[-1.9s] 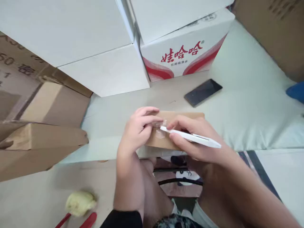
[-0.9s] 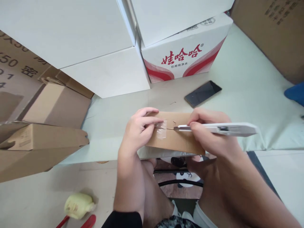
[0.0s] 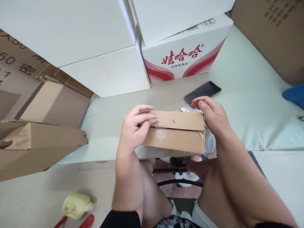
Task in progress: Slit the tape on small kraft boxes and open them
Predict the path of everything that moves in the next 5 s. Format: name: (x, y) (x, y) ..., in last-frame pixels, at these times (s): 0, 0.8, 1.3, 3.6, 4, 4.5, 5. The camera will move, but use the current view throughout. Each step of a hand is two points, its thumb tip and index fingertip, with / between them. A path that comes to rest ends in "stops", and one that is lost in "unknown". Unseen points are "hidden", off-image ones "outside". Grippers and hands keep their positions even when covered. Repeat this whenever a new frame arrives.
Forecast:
small kraft box with clear tape: (174, 131) (169, 119) (168, 122) (164, 121) (156, 109) (157, 105) (157, 105)
left hand: (145, 119)/(158, 120) (132, 108)/(136, 110) (133, 111)/(141, 111) (116, 122)/(113, 119) (109, 117)/(111, 121) (109, 117)/(112, 119) (113, 115)/(114, 117)
right hand: (197, 102)/(191, 104) (194, 104)/(189, 102) (191, 115)/(198, 115) unknown

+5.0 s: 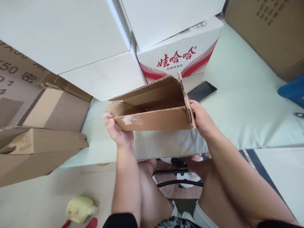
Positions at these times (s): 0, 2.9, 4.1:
small kraft box with clear tape: (153, 108) (165, 86) (187, 68)
left hand: (110, 119)/(112, 120) (132, 112)/(143, 115) (134, 106)/(136, 111)
right hand: (189, 102)/(183, 103) (189, 101)/(182, 105) (202, 104)/(198, 103)

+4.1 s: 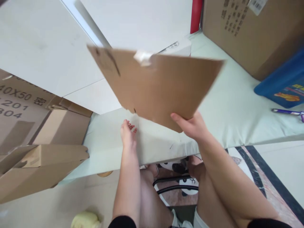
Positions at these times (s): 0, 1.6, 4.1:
small kraft box with clear tape: (157, 85) (201, 47) (201, 47)
small kraft box with notched flaps: (43, 169) (43, 169) (161, 121)
left hand: (125, 118)/(129, 122) (187, 91)/(177, 96) (120, 130)/(119, 122)
right hand: (172, 112)/(173, 111) (203, 90)/(203, 83) (167, 127)/(168, 124)

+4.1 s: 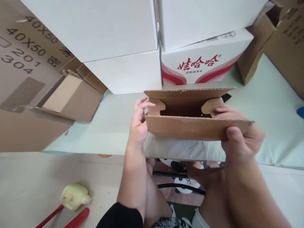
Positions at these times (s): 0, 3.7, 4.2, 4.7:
small kraft box with notched flaps: (192, 117) (195, 128) (188, 127) (180, 124)
left hand: (157, 115)/(152, 106) (156, 115)/(161, 114) (136, 132)/(146, 116) (147, 120)/(154, 116)
right hand: (225, 126)/(219, 123) (233, 104)/(220, 101) (220, 112)/(203, 109) (213, 128)/(208, 124)

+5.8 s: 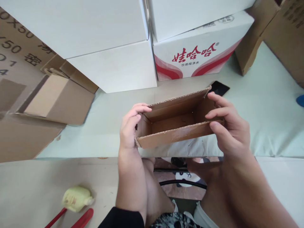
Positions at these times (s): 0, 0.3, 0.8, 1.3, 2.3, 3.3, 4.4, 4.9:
left hand: (140, 116)/(150, 112) (139, 115)/(150, 114) (139, 114)/(149, 114) (138, 113)/(148, 111) (138, 113)/(148, 113) (140, 114)/(149, 106) (134, 115)/(126, 106) (138, 124)/(141, 107)
right hand: (208, 123)/(204, 121) (209, 123)/(208, 125) (209, 123)/(207, 125) (210, 122)/(207, 125) (208, 122)/(206, 125) (210, 119)/(208, 122) (191, 127)/(193, 109) (201, 124)/(197, 134)

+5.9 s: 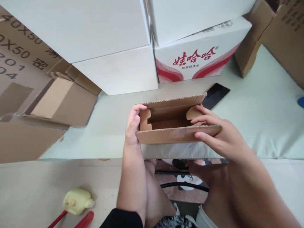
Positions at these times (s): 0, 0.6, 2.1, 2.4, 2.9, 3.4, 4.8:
left hand: (139, 115)/(144, 110) (145, 128)/(148, 114) (148, 118)/(150, 113) (147, 119)/(150, 114) (148, 118)/(149, 112) (152, 115)/(148, 112) (152, 115)/(148, 112)
right hand: (192, 133)/(190, 126) (193, 130)/(193, 127) (192, 128)/(193, 124) (191, 128)/(192, 124) (192, 127)/(193, 122) (193, 124)/(198, 109) (195, 122)/(195, 118)

